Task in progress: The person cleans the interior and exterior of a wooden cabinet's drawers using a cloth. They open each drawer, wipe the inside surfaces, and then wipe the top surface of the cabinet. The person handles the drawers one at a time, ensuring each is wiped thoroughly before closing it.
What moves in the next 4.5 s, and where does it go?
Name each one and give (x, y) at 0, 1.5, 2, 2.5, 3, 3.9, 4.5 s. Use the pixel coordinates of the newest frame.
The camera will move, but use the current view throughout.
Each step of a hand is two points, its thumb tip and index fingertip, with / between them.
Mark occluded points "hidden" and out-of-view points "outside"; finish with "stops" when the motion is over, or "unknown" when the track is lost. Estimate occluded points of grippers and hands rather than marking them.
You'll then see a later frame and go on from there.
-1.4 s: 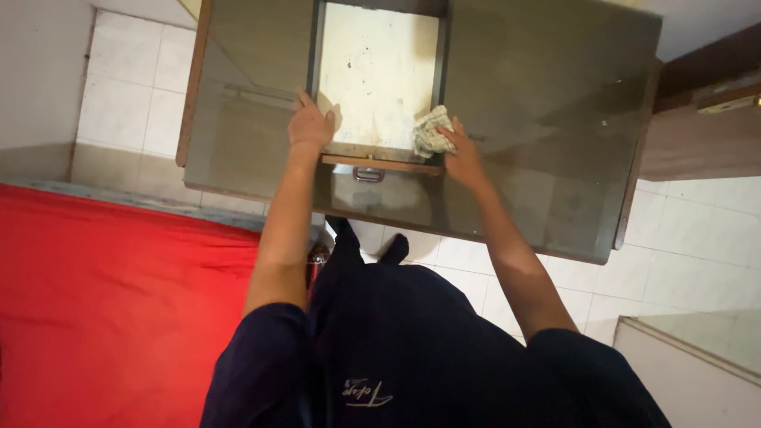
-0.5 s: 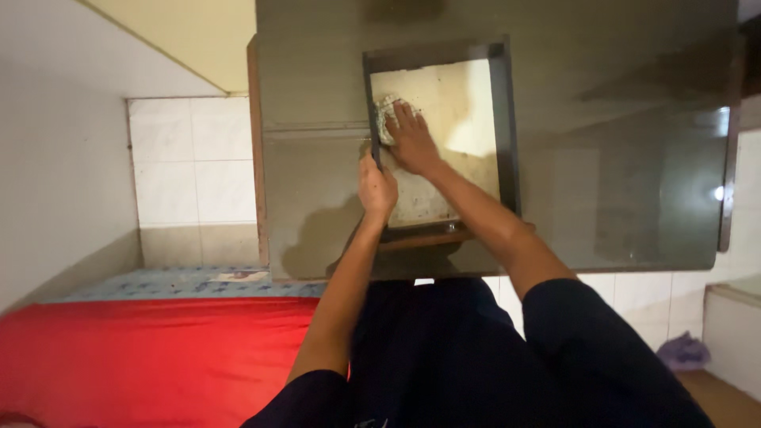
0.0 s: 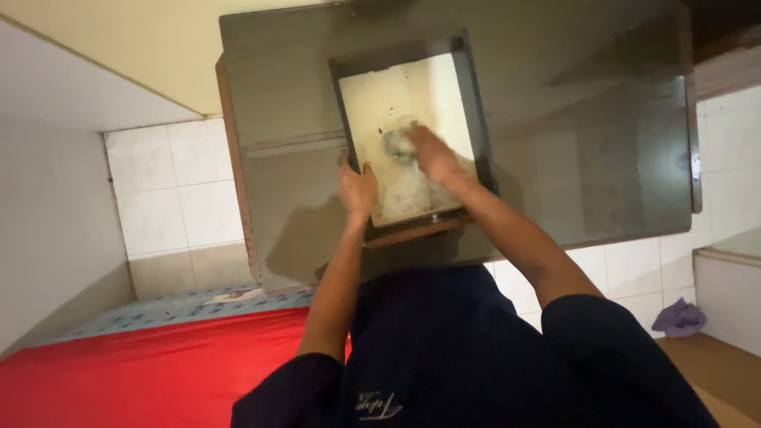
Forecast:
wooden drawer with white bottom: (410, 138) (463, 193) (545, 247) (614, 334) (625, 319) (604, 291) (594, 268)
white checked cloth: (403, 140) (689, 258) stops
left hand: (367, 163)/(347, 151) (416, 245)/(404, 246) (485, 287)/(473, 280) (574, 374)/(556, 360) (589, 351)/(573, 337) (568, 314)/(558, 303) (556, 282)/(548, 273)
right hand: (422, 153)/(406, 126) (541, 186)/(540, 173) (629, 249)/(632, 241) (686, 348)/(682, 329) (686, 337)/(683, 321) (653, 308)/(653, 295) (644, 282)/(644, 271)

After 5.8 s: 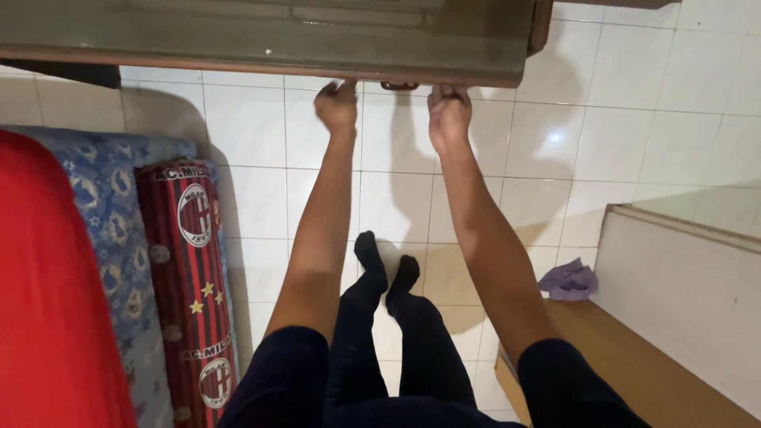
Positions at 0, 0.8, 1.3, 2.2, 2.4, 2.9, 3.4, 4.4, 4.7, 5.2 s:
wooden drawer with white bottom: (397, 83) (350, 16) hidden hidden hidden hidden hidden hidden hidden hidden
left hand: (355, 85)/(346, 85) (250, 59)/(224, 37) outside outside outside outside outside outside outside outside
right hand: (434, 111)/(446, 80) (346, 63)/(353, 36) outside outside outside outside outside outside outside outside

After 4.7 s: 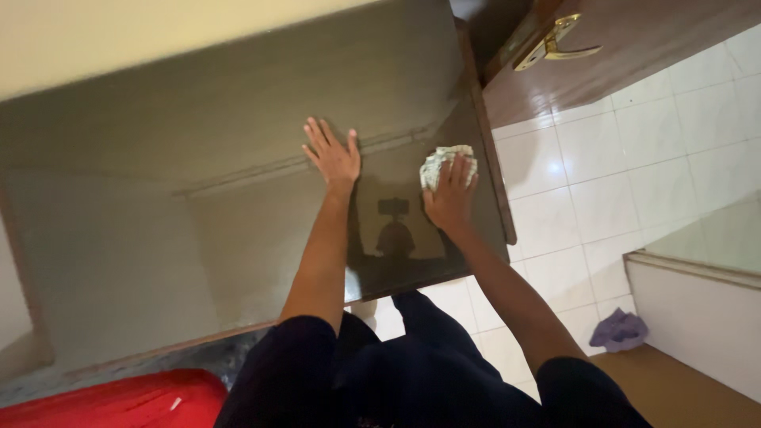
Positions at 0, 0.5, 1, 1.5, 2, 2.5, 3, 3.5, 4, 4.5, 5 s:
white checked cloth: (448, 170) (434, 100) (380, 25) (416, 14) (378, 46) (388, 87) (423, 76) (376, 27) (400, 73) (415, 201) (495, 244)
left hand: (352, 131)/(319, 120) (353, 118)/(312, 111) (356, 115)/(314, 107) (356, 118)/(314, 110) (359, 114)/(317, 105) (354, 123)/(314, 114) (354, 123)/(314, 115) (357, 122)/(315, 112) (354, 121)/(312, 112) (367, 142)/(323, 125) (340, 285)/(306, 272)
right hand: (426, 190)/(448, 161) (412, 128)/(434, 98) (356, 54)/(377, 20) (396, 42)/(419, 12) (374, 88)/(375, 50) (370, 117)/(386, 87) (398, 94)/(429, 69) (354, 46)/(379, 19) (387, 102)/(401, 67) (401, 227)/(411, 192) (470, 250)/(498, 226)

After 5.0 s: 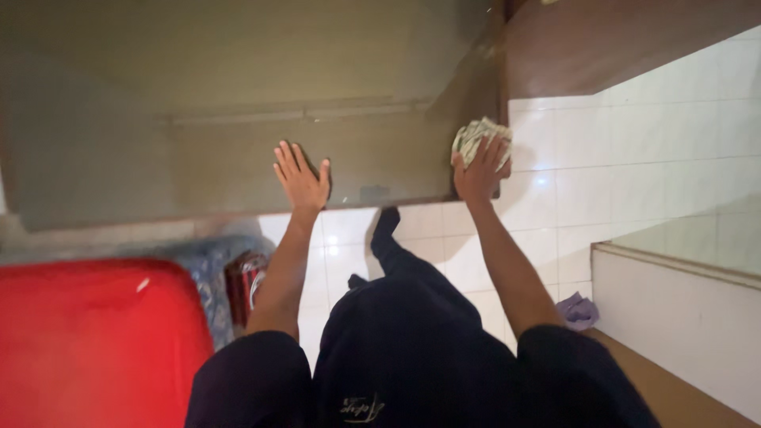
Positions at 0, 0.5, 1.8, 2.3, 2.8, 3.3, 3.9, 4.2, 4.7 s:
white checked cloth: (482, 145) (374, 155) outside outside (211, 7) (217, 71) (236, 114) (240, 121) (242, 51)
left hand: (327, 162)/(295, 144) (334, 197)/(306, 175) outside outside (238, 25)/outside (244, 90)/(223, 57) (260, 132)/(243, 99) (264, 138)/(247, 106) (268, 69)/(247, 37)
right hand: (456, 157)/(486, 138) (353, 165)/(378, 145) outside outside (368, 13)/(390, 1) (318, 118)/(348, 98) (335, 135)/(356, 117) (335, 118)/(354, 111) (323, 106)/(342, 86)

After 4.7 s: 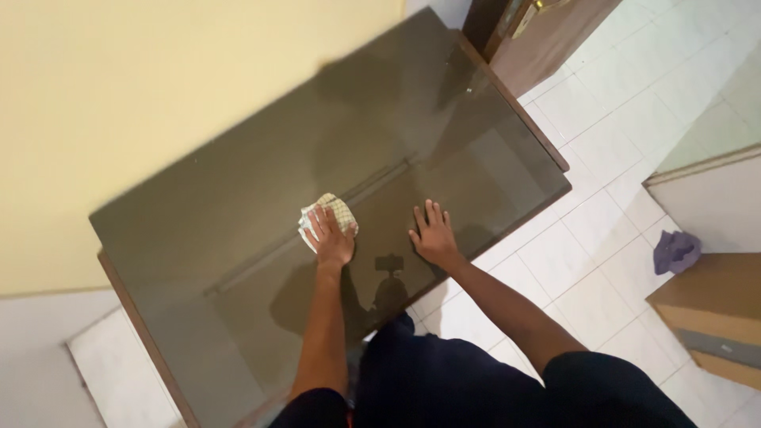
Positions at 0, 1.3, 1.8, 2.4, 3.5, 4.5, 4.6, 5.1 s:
white checked cloth: (327, 222) (379, 179) (499, 129) (512, 132) (395, 64) (501, 84) (505, 90) (529, 149)
left hand: (353, 225)/(325, 209) (405, 177)/(377, 163) (517, 141)/(505, 116) (427, 127)/(400, 119) (421, 110)/(392, 106) (421, 115)/(391, 112) stops
right hand: (411, 231)/(418, 207) (497, 186)/(515, 159) (522, 127)/(524, 109) (489, 147)/(502, 115) (391, 88)/(381, 58) (482, 100)/(499, 69) (483, 106)/(502, 76) (508, 166)/(523, 135)

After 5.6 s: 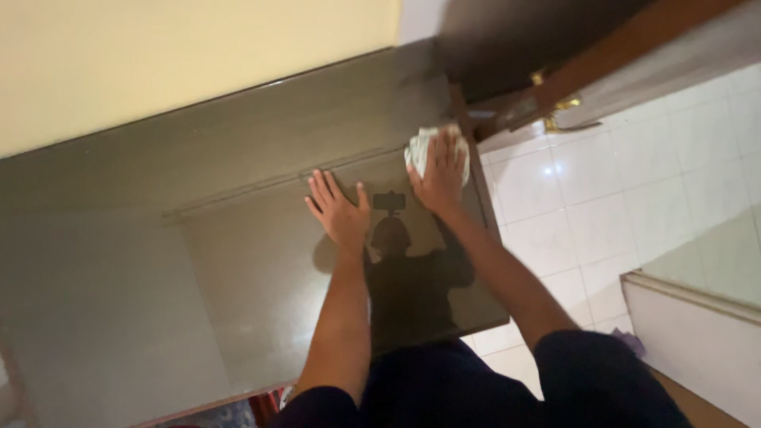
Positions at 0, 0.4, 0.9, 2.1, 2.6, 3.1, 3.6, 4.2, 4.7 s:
white checked cloth: (436, 156) (388, 88) (428, 181) (406, 351) (460, 314) (405, 328) (436, 329) (434, 295) (409, 218)
left hand: (358, 184)/(326, 173) (362, 182)/(327, 169) (362, 209)/(333, 181) (377, 376)/(352, 330) (376, 377)/(350, 329) (381, 384)/(361, 334) (389, 385)/(366, 332) (366, 345)/(346, 328) (316, 260)/(281, 256)
right hand: (411, 168)/(434, 137) (359, 99)/(386, 67) (405, 204)/(421, 168) (390, 366)/(396, 342) (443, 333)/(456, 313) (378, 335)/(395, 307) (418, 336)/(426, 313) (409, 307)/(422, 278) (386, 232)/(396, 196)

